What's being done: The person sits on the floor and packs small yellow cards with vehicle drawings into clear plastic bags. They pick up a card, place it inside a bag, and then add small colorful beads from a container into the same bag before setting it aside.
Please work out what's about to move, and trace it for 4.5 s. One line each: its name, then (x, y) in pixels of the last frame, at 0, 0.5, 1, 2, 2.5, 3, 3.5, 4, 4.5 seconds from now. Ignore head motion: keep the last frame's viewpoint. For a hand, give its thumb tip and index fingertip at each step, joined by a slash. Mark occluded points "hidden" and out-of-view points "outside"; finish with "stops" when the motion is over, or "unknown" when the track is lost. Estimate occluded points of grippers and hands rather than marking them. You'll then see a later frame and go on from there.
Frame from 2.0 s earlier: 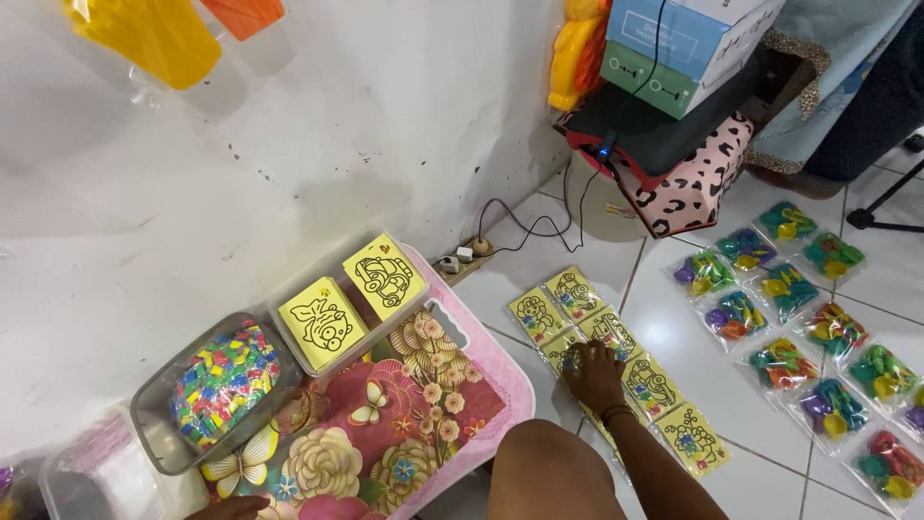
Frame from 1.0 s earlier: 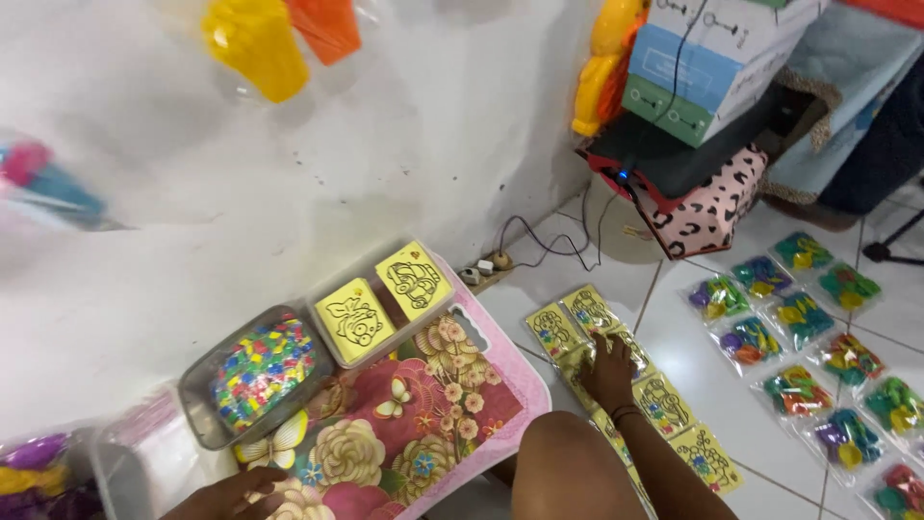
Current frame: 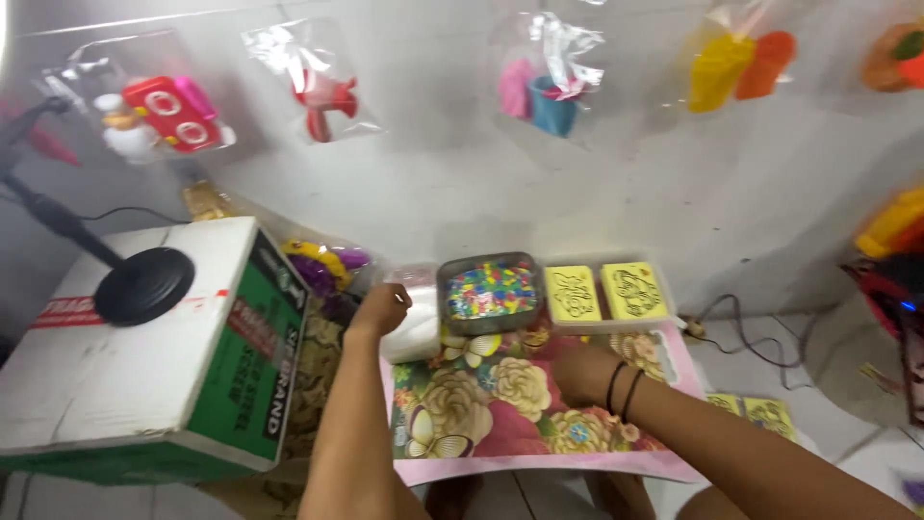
small clear plastic bag: hidden hidden hidden (403, 306) (411, 289) (526, 308) (498, 278) (514, 290) (530, 317)
left hand: (406, 304)/(410, 300) (422, 326)/(415, 315) (416, 331)/(418, 324) (406, 313)/(407, 311) (418, 268)/(422, 264) (511, 316)/(522, 308) (475, 264)/(476, 258) (500, 295)/(480, 253) (542, 341)/(534, 311)
right hand: (561, 384)/(563, 368) (557, 381)/(563, 380) (560, 381)/(564, 375) (553, 374)/(562, 358) (549, 343)/(553, 340) (545, 321)/(524, 298) (552, 280)/(549, 275) (562, 284)/(546, 269) (548, 315)/(533, 280)

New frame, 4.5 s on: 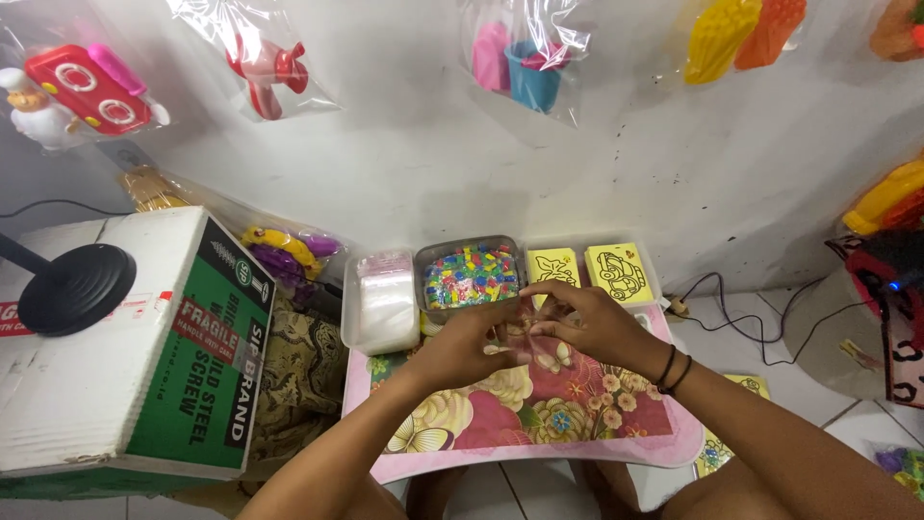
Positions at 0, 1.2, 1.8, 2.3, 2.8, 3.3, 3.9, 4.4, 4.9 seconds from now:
small clear plastic bag: (517, 332) (495, 322) (495, 323) (496, 318) (499, 319) (501, 318) (495, 319) (498, 317) (498, 325)
left hand: (527, 359)/(521, 326) (488, 322)/(477, 323) (489, 327)/(483, 321) (496, 333)/(491, 320) (501, 332)/(495, 321) (504, 334)/(495, 320) (498, 325)/(486, 319) (504, 327)/(489, 326) (512, 352)/(513, 307)
right hand: (535, 332)/(523, 294) (527, 305)/(523, 301) (524, 322)/(515, 308) (512, 329)/(497, 306) (509, 341)/(490, 320) (506, 351)/(492, 329) (506, 349)/(509, 352) (511, 351)/(502, 345) (501, 355)/(487, 324)

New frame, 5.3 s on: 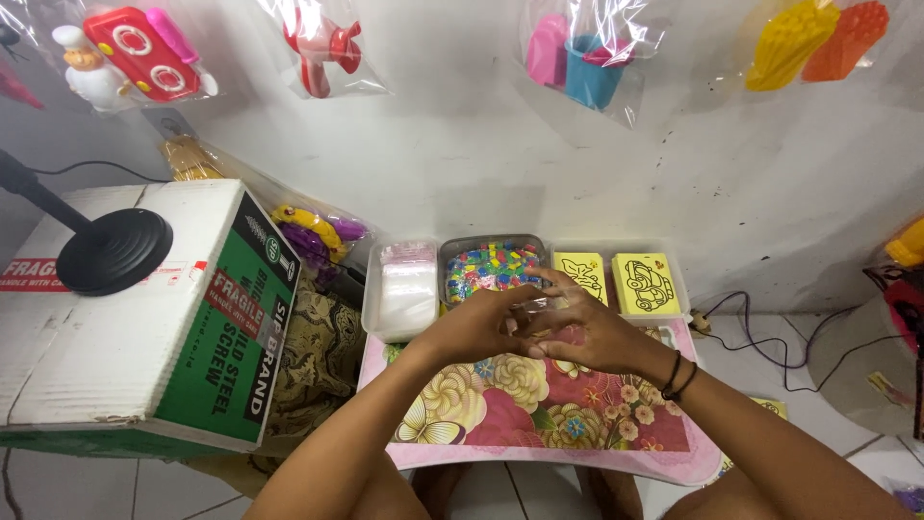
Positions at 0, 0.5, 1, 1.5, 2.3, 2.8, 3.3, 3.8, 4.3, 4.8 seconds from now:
yellow card with car drawing: (647, 283) (647, 283) (647, 283) (647, 283) (647, 283) (656, 279) (652, 278) (617, 266) (612, 268) (609, 273)
left hand: (538, 356)/(546, 304) (512, 341)/(521, 292) (509, 332)/(526, 293) (512, 332)/(523, 290) (511, 327)/(511, 288) (509, 327)/(510, 290) stops
right hand: (538, 353)/(522, 337) (554, 325)/(550, 325) (568, 316)/(563, 316) (624, 262)/(614, 265) (634, 306)/(628, 300) (649, 298)/(633, 280) (651, 300)/(642, 277) (653, 265)/(641, 252) (650, 258)/(640, 244) (638, 258)/(626, 248)

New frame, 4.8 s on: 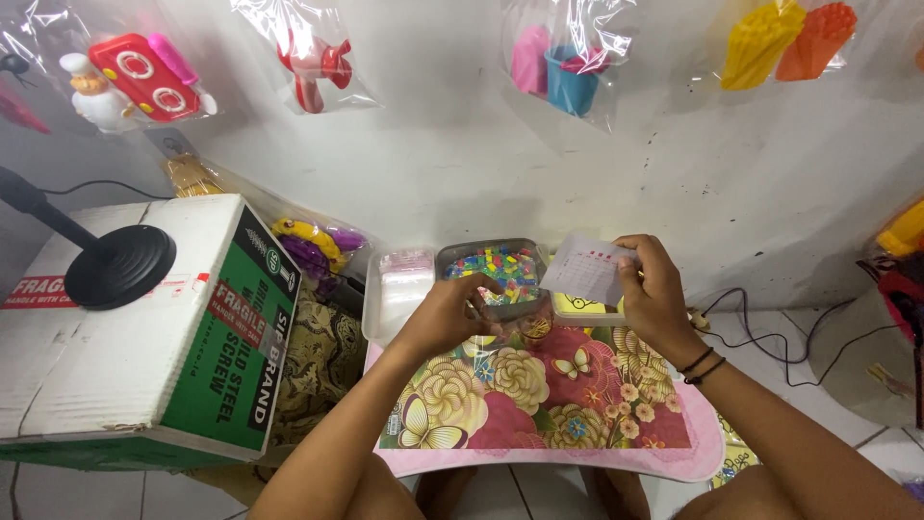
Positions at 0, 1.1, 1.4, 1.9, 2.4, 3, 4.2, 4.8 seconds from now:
yellow card with car drawing: (588, 269) (571, 294) (572, 303) (551, 301) (574, 274) (540, 292) (562, 276) (555, 284)
left hand: (496, 332)/(500, 295) (493, 332)/(500, 298) (492, 333)/(501, 300) (491, 333)/(497, 306) (511, 354)/(510, 276) (508, 310)/(501, 305) (496, 305)/(492, 303) (497, 304)/(495, 303)
right hand: (624, 257)/(613, 247) (603, 275)/(586, 267) (588, 298)/(585, 278) (581, 307)/(563, 293) (597, 284)/(572, 281) (585, 304)/(560, 270) (597, 272)/(596, 247) (592, 277)/(590, 250)

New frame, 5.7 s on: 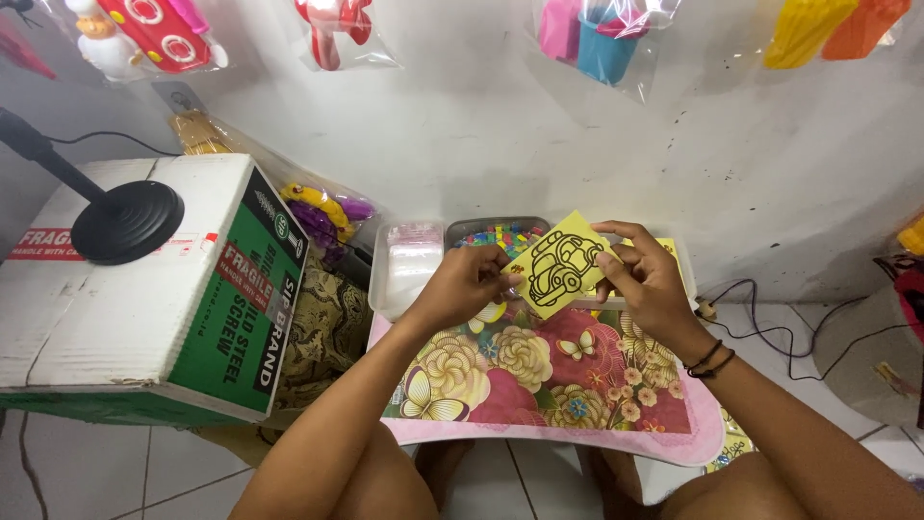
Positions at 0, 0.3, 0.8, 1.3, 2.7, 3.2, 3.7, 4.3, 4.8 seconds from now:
yellow card with car drawing: (559, 264) (557, 266) (556, 267) (546, 276) (535, 300) (527, 309) (544, 281) stops
small clear plastic bag: (527, 296) (528, 295) (528, 296) (529, 294) (529, 304) (526, 311) (548, 277) stops
left hand: (515, 281)/(514, 278) (517, 281)/(513, 279) (516, 279)/(509, 278) (519, 283)/(511, 281) (534, 290)/(518, 280) (535, 283)/(526, 276) (526, 315)/(523, 286) stops
right hand: (604, 258)/(596, 226) (600, 260)/(592, 229) (598, 259)/(591, 228) (587, 268)/(577, 238) (575, 303)/(560, 256) (576, 301)/(557, 266) (588, 283)/(579, 247) (584, 281)/(574, 248) (582, 276)/(577, 253)

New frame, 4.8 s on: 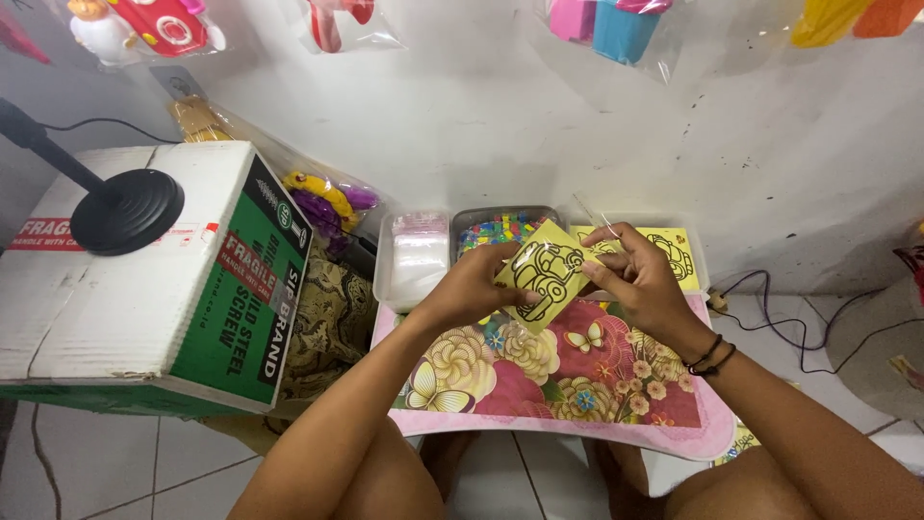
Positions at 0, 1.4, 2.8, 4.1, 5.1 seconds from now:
yellow card with car drawing: (547, 273) (536, 283) (523, 295) (520, 278) (522, 276)
small clear plastic bag: (553, 267) (545, 273) (530, 289) (531, 266) (534, 264)
left hand: (533, 301)/(532, 270) (535, 301)/(532, 274) (515, 308)/(519, 267) (511, 290)/(513, 247) (516, 290)/(514, 252)
right hand: (590, 267)/(585, 243) (591, 271)/(580, 256) (611, 242)/(589, 253) (575, 311)/(563, 306) (570, 308)/(562, 305)

